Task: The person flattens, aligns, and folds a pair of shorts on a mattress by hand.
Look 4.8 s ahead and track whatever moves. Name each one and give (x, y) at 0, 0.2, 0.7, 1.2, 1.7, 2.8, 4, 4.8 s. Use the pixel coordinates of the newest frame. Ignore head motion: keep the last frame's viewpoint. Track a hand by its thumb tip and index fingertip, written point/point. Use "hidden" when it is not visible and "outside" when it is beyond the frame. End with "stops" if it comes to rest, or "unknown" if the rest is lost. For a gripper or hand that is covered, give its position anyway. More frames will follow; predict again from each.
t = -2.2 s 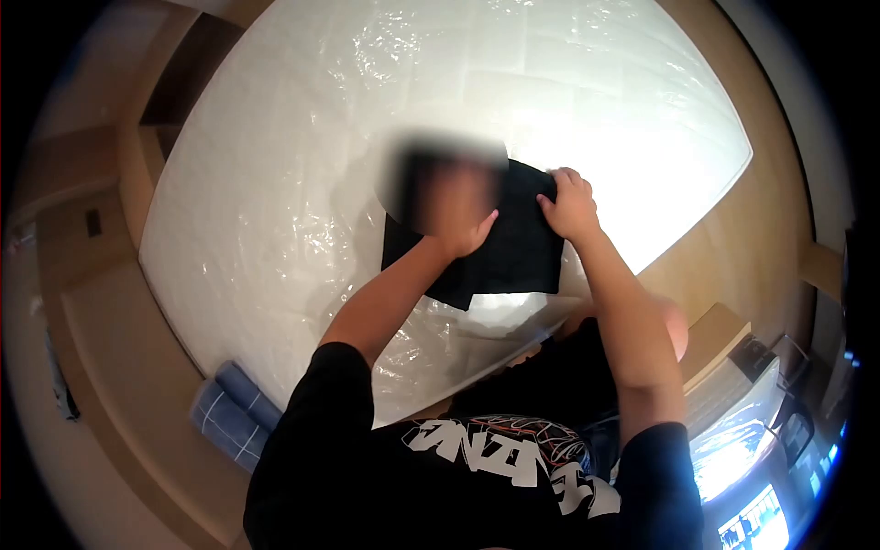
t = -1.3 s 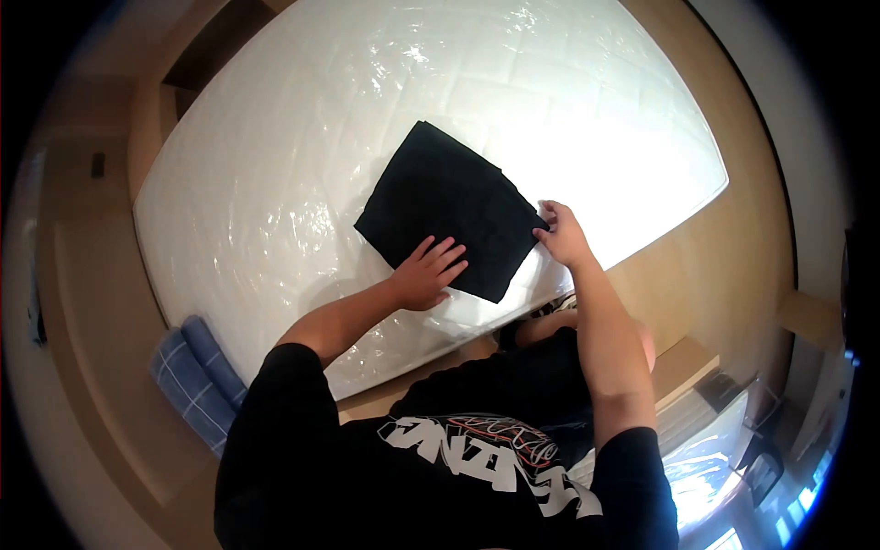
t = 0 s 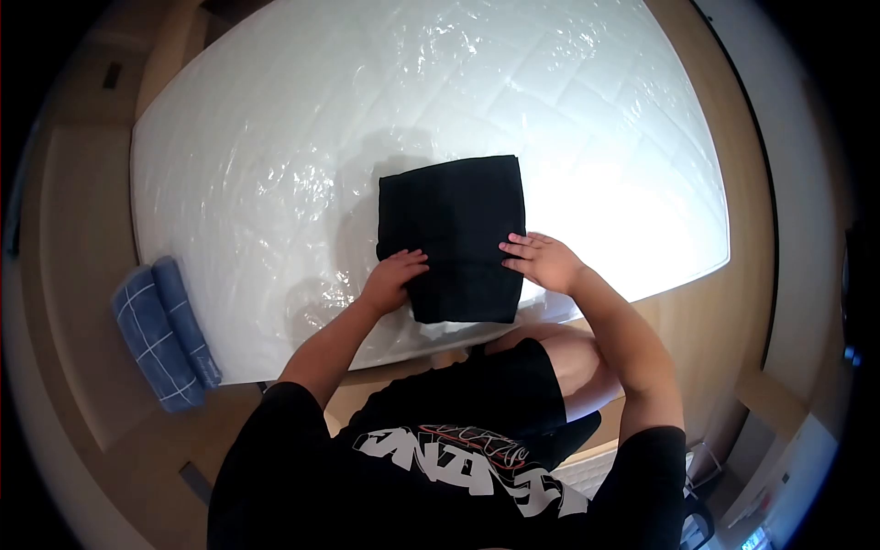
black shorts: (455, 236) (452, 214) (452, 211) (447, 212) (473, 195) (464, 215) outside (626, 528)
left hand: (415, 275)/(427, 263) (398, 239)/(401, 235) (413, 244)/(397, 227) (403, 222)/(399, 199) (452, 239)/(454, 208) (427, 205)/(428, 188) outside/(644, 543) (604, 516)/(645, 511)
right hand: (523, 268)/(508, 262) (522, 232)/(521, 230) (506, 227)/(516, 222) (493, 202)/(502, 196) (464, 248)/(457, 216) (665, 306)/(697, 293) outside outside/(630, 531)

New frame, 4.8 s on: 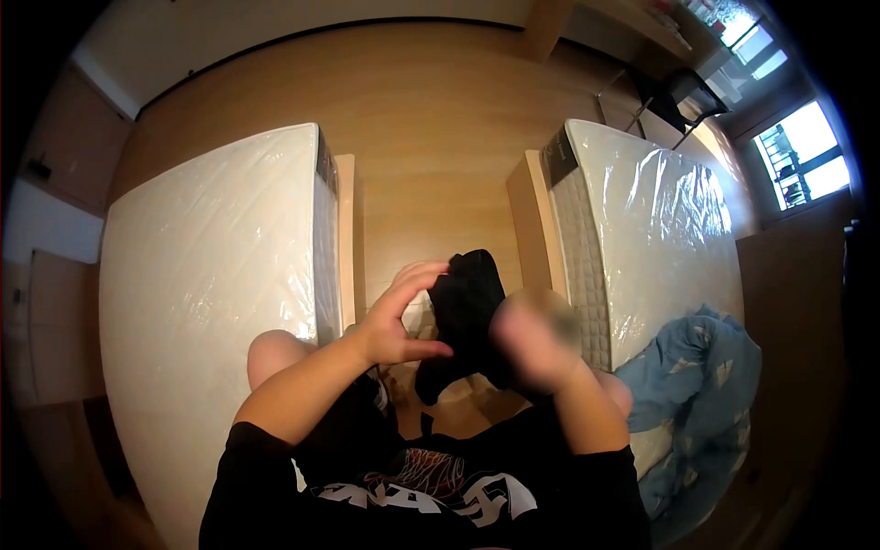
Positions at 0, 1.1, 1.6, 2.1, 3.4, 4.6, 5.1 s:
black shorts: (467, 319) (464, 280) (269, 235) (183, 407) (352, 384) (413, 335) (395, 346)
left hand: (445, 352)/(450, 281) (273, 236)/(258, 190) unknown
right hand: (497, 333)/(470, 313) (640, 220)/(631, 213) unknown

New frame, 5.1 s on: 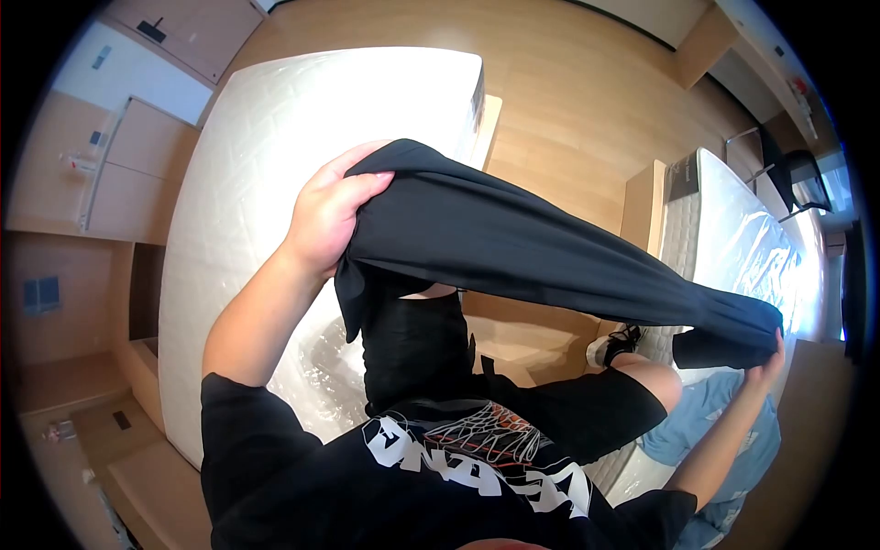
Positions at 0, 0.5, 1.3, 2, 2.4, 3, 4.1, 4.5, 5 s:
black shorts: (536, 250) (535, 255) (577, 259) (535, 341) (527, 314) (499, 387) (589, 546) (635, 505) (645, 503)
blue patterned duvet: (708, 440) (708, 440) (708, 440) (708, 440) (708, 440) (708, 440) (708, 440) (717, 489) (684, 531)
left hand: (384, 174)/(408, 150) (379, 170)/(408, 148) (314, 306)/(336, 281) (520, 224)/(521, 207) (425, 224)/(389, 206) (445, 337)/(461, 310) (580, 522)/(586, 512) (628, 510)/(629, 497) (646, 503)/(644, 491)
right hand: (775, 329)/(769, 316) (772, 326)/(764, 313) (679, 455)/(681, 433) (623, 306)/(636, 287) (665, 293)/(666, 286) (629, 408)/(641, 396) (643, 505)/(652, 502) (692, 412)/(700, 405) (673, 542)/(673, 543)

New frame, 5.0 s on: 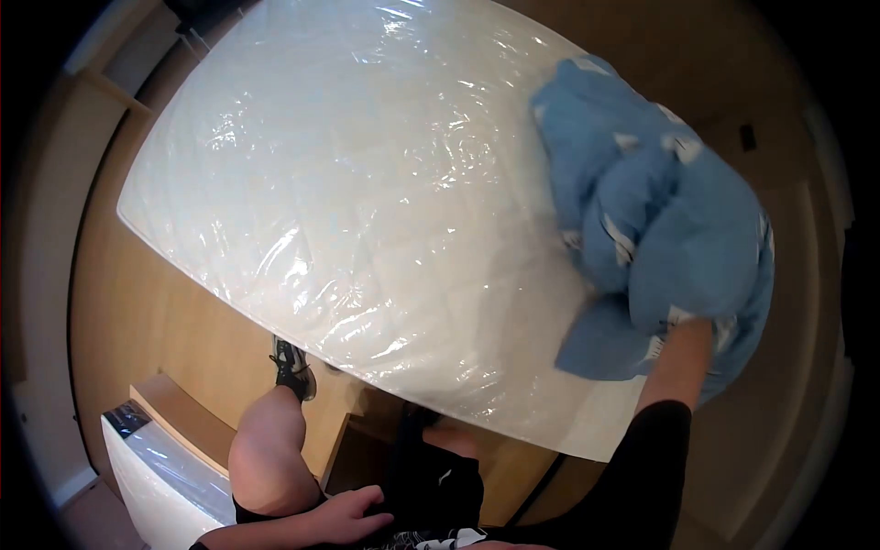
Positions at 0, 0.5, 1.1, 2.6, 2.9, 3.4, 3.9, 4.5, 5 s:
black shorts: (433, 481) outside outside (397, 466) (418, 292) (403, 304) (410, 303) (384, 368) (387, 450)
blue patterned duvet: (660, 227) (671, 280) stops
left hand: (391, 518)/(378, 506) outside outside (311, 309)/(320, 299) (276, 334)/(247, 301) (296, 383)/(272, 352) (304, 362)/(292, 338) (196, 396)/(198, 391) (163, 416)/(170, 415)
right hand: (672, 256)/(674, 253) (531, 511)/(546, 489) outside (610, 364)/(625, 340) (525, 414)/(545, 397) (455, 428)/(470, 420) (463, 471)/(466, 460) (500, 478)/(505, 470) (513, 514)/(513, 506)

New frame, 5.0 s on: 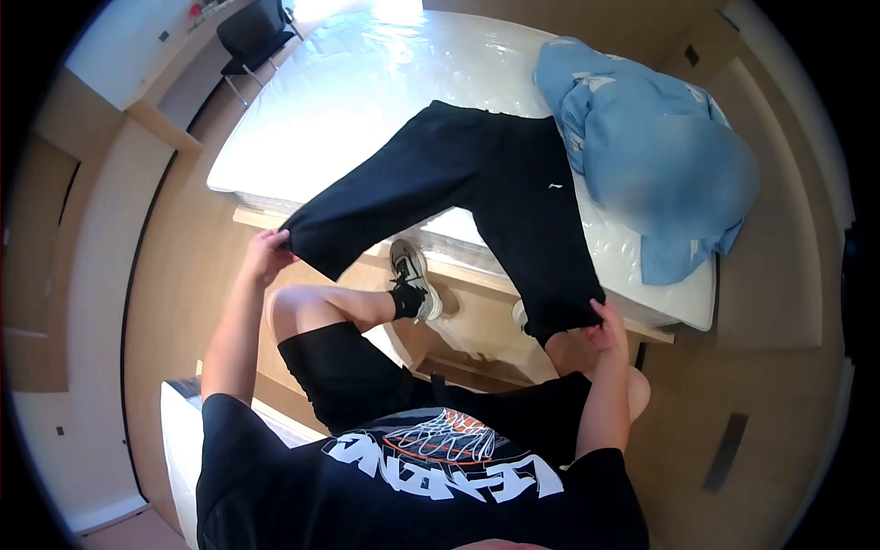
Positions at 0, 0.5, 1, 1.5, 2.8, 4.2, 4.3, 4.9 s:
black shorts: (474, 181) (474, 180) (478, 173) (463, 169) (459, 373) (489, 323) (501, 322) (369, 265)
left hand: (284, 231)/(290, 233) (332, 241)/(332, 231) (454, 205)/(454, 199) (435, 195)/(437, 193) (412, 310)/(440, 306) (467, 254)/(509, 227) (484, 279)/(522, 229) unknown
right hand: (593, 302)/(590, 299) (585, 304)/(590, 304) (609, 284)/(628, 286) (481, 210)/(485, 209) (592, 365)/(601, 350) (512, 303)/(541, 270) (508, 293)/(532, 260) (508, 344)/(522, 296)

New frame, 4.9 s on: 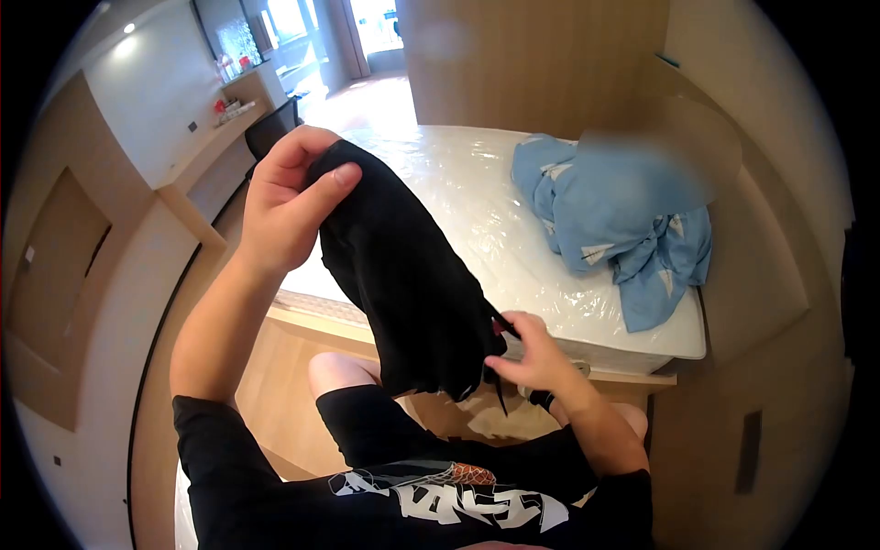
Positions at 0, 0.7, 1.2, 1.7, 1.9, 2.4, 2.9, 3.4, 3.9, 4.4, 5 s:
black shorts: (406, 282) (360, 321) (338, 324) (332, 326) (343, 340) (381, 294) (379, 293) (454, 316) (492, 229) (578, 210) (573, 211)
left hand: (347, 173)/(344, 158) (242, 180)/(246, 155) (297, 199)/(296, 179) (261, 241)/(272, 214) (282, 307)/(282, 268) (269, 232)/(270, 229) (239, 215)/(231, 211) (306, 266)/(312, 258) (377, 218)/(368, 222) (532, 238)/(546, 221) (522, 223)/(517, 216)
right hand: (494, 359)/(497, 323) (547, 317)/(542, 305) (377, 376)/(369, 361) (338, 364)/(313, 354) (324, 357)/(298, 333) (496, 301)/(503, 306) (608, 230)/(611, 192) (632, 204)/(645, 203) (640, 210)/(654, 201) (597, 150)/(616, 147) (642, 157)/(640, 149)

